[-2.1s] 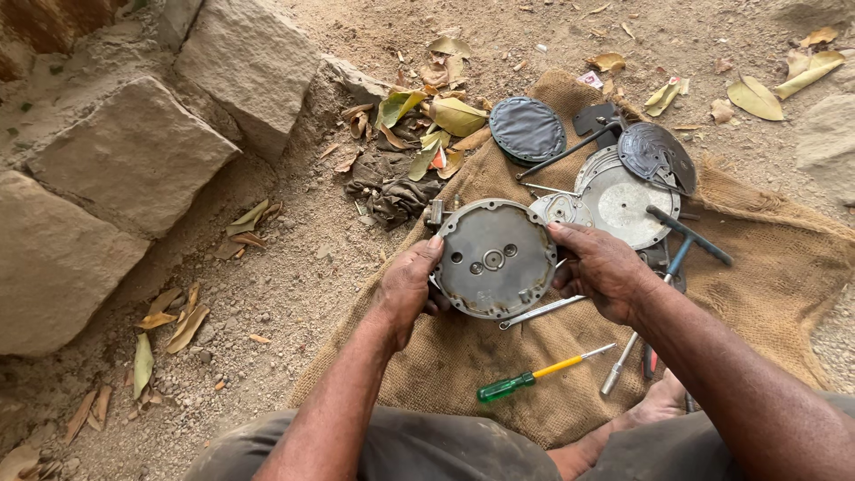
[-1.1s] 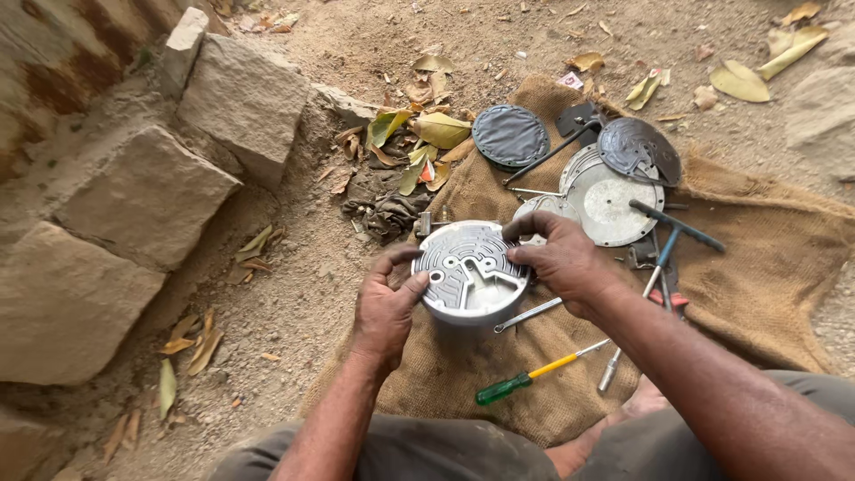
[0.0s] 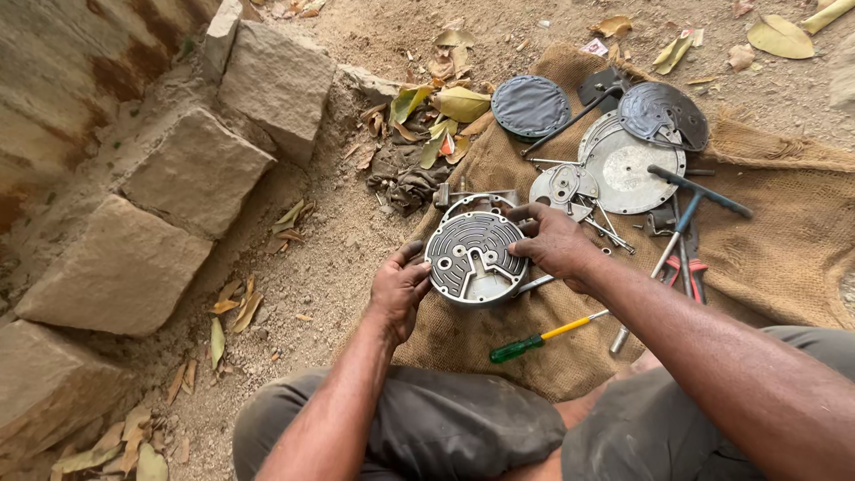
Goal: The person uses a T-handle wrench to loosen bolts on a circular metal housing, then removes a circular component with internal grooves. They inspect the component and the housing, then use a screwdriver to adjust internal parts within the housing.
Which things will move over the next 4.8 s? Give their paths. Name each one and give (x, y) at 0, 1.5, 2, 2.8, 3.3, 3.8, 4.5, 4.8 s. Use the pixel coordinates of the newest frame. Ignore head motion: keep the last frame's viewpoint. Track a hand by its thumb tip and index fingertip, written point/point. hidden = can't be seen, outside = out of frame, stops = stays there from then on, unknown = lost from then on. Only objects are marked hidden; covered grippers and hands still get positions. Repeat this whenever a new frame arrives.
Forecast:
left hand: (427, 262)/(423, 242) (440, 289)/(428, 253) (432, 277)/(442, 255) (440, 277)/(443, 261) (431, 260)/(437, 264) (428, 258)/(438, 261) stops
right hand: (513, 250)/(507, 216) (515, 250)/(518, 230) (514, 253)/(517, 232) (509, 255)/(514, 229) (522, 254)/(514, 234) (523, 273)/(516, 245) (518, 275)/(522, 266) (512, 255)/(503, 242)

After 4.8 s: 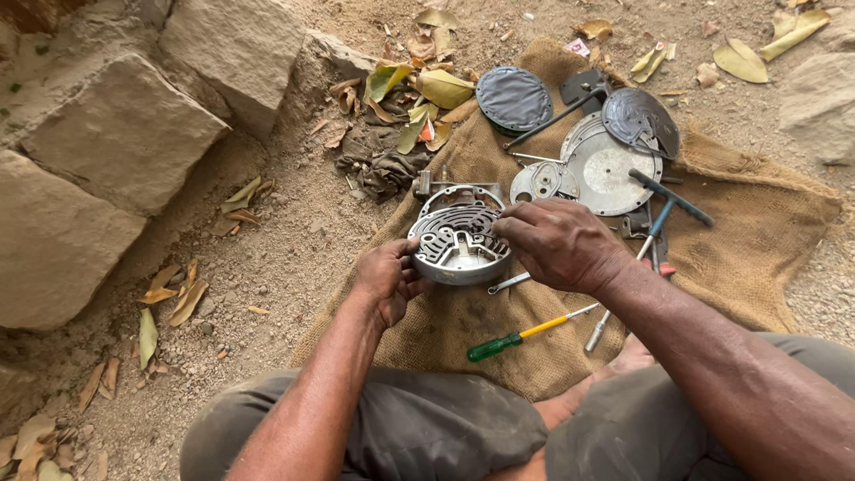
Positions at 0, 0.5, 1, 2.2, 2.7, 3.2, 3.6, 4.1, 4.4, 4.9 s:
round grooved aluminium plate: (461, 249) (465, 245) (464, 237) (470, 236) (471, 211) (473, 226) stops
thin dark slotted gasket: (461, 227) (465, 221) (462, 216) (484, 184) (532, 142) (501, 173) (479, 195) (483, 211) (493, 222) (493, 224)
left hand: (413, 239)/(423, 246) (411, 230)/(424, 238) (404, 224)/(427, 234) (412, 232)/(426, 238) (420, 213)/(432, 210) (426, 198)/(440, 200) (430, 203)/(417, 180) (426, 197)/(435, 219) (435, 203)/(448, 222) (438, 212)/(448, 226)
right hand: (508, 244)/(499, 230) (507, 224)/(506, 215) (512, 211)/(505, 207) (529, 214)/(524, 185) (582, 177)/(585, 147) (549, 203)/(544, 175) (533, 209)/(523, 179) (532, 188)/(527, 197) (533, 187)/(530, 204) (537, 181)/(533, 203)

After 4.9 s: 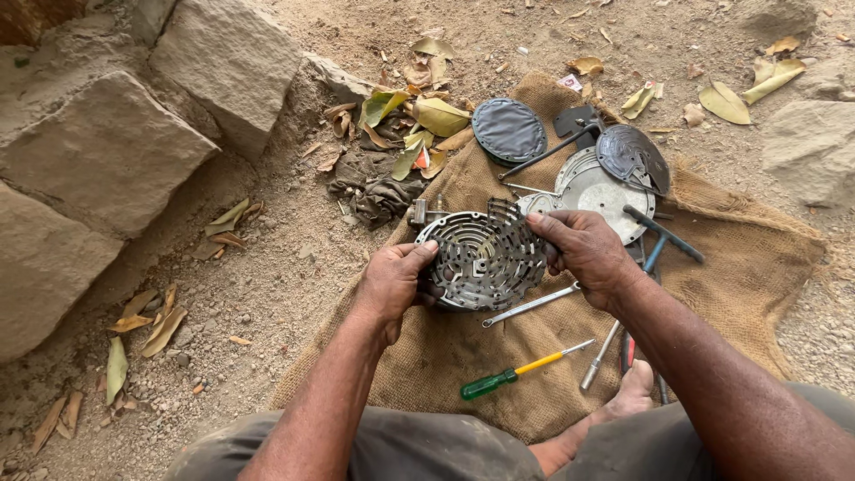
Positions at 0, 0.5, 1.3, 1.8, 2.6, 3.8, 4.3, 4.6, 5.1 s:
thin dark slotted gasket: (488, 259) (490, 260) (485, 255) (473, 255) (471, 233) (478, 228) (462, 238) (455, 245) (450, 255)
left hand: (431, 245)/(441, 259) (432, 246)/(440, 258) (430, 237)/(440, 249) (430, 238)/(439, 247) (424, 237)/(421, 215) (434, 240)/(433, 224) (403, 230)/(406, 222) (391, 227)/(405, 222) (390, 230)/(403, 222)
right hand: (533, 217)/(528, 238) (535, 216)/(529, 240) (511, 244)/(513, 238) (503, 252)/(505, 241) (525, 232)/(520, 218) (528, 240)/(526, 221) (507, 265)/(510, 265) (500, 287)/(501, 289) (499, 301)/(497, 299)

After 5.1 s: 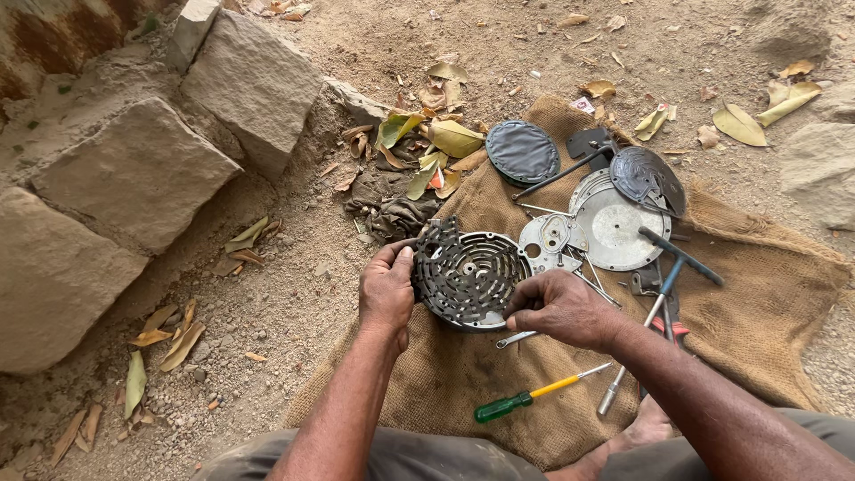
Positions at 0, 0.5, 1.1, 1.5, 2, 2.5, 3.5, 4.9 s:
thin dark slotted gasket: (464, 278) (461, 278) (470, 264) (476, 267) (492, 264) (493, 267) (490, 328) (587, 194)
left hand: (405, 252)/(417, 245) (404, 253)/(417, 249) (413, 268)/(422, 264) (436, 290)/(438, 287) (434, 328)/(426, 320) (420, 344)/(406, 300) (440, 293)/(446, 276) (431, 281)/(421, 267)
right hand: (512, 325)/(510, 323) (511, 326)/(512, 325) (521, 287)/(516, 283) (519, 277)/(516, 267) (535, 267)/(530, 255) (539, 271)/(531, 252) (514, 299)/(493, 291) (518, 281)/(511, 278)

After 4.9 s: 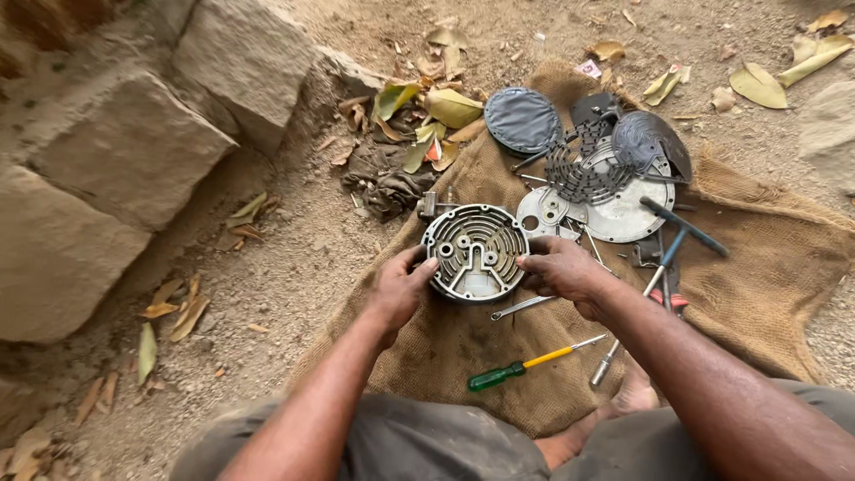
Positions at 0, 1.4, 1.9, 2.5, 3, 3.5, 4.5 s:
round grooved aluminium plate: (474, 253) (756, 207) (744, 241) stops
round metal housing with rusty interior: hidden (475, 261) (473, 267) (476, 262) (479, 276) (468, 279) (464, 284)
green and yellow screwdriver: (526, 363) (526, 363) (526, 363) (526, 363) (526, 363) (526, 363) (536, 256)
left hand: (431, 259)/(423, 245) (405, 271)/(404, 267) (416, 259)/(415, 261) (433, 260)/(433, 261) (423, 275)/(416, 277) (419, 273)/(411, 283) (427, 291)/(401, 301)
right hand: (519, 260)/(512, 257) (774, 214)/(761, 214) (538, 253)/(546, 244) (514, 274)/(520, 241) (528, 255)/(529, 249) (512, 273)/(503, 255) (538, 246)/(536, 213)

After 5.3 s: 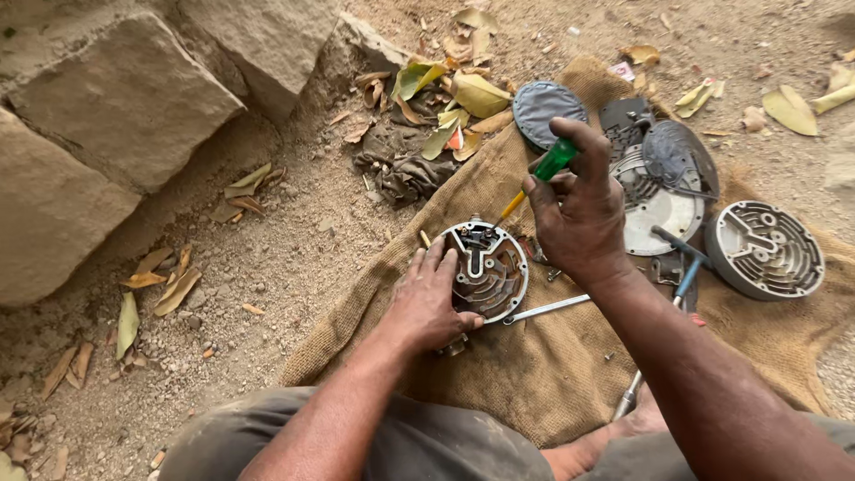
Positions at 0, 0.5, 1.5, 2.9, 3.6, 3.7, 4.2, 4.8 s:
green and yellow screwdriver: (529, 187) (526, 194) (524, 199) (507, 201) (505, 194) (502, 194) (501, 187) (501, 186)
left hand: (482, 327)/(449, 251) (478, 328)/(449, 250) (475, 327)/(450, 253) (475, 326)/(447, 253) (472, 327)/(448, 252) (472, 327)/(448, 252) (475, 328)/(448, 252) (469, 292)/(438, 239)
right hand: (532, 177)/(564, 128) (530, 180)/(563, 133) (526, 187)/(554, 140) (537, 117)/(524, 152) (519, 92)/(515, 146) (514, 92)/(516, 144) (509, 74)/(498, 136) (519, 148)/(535, 158)

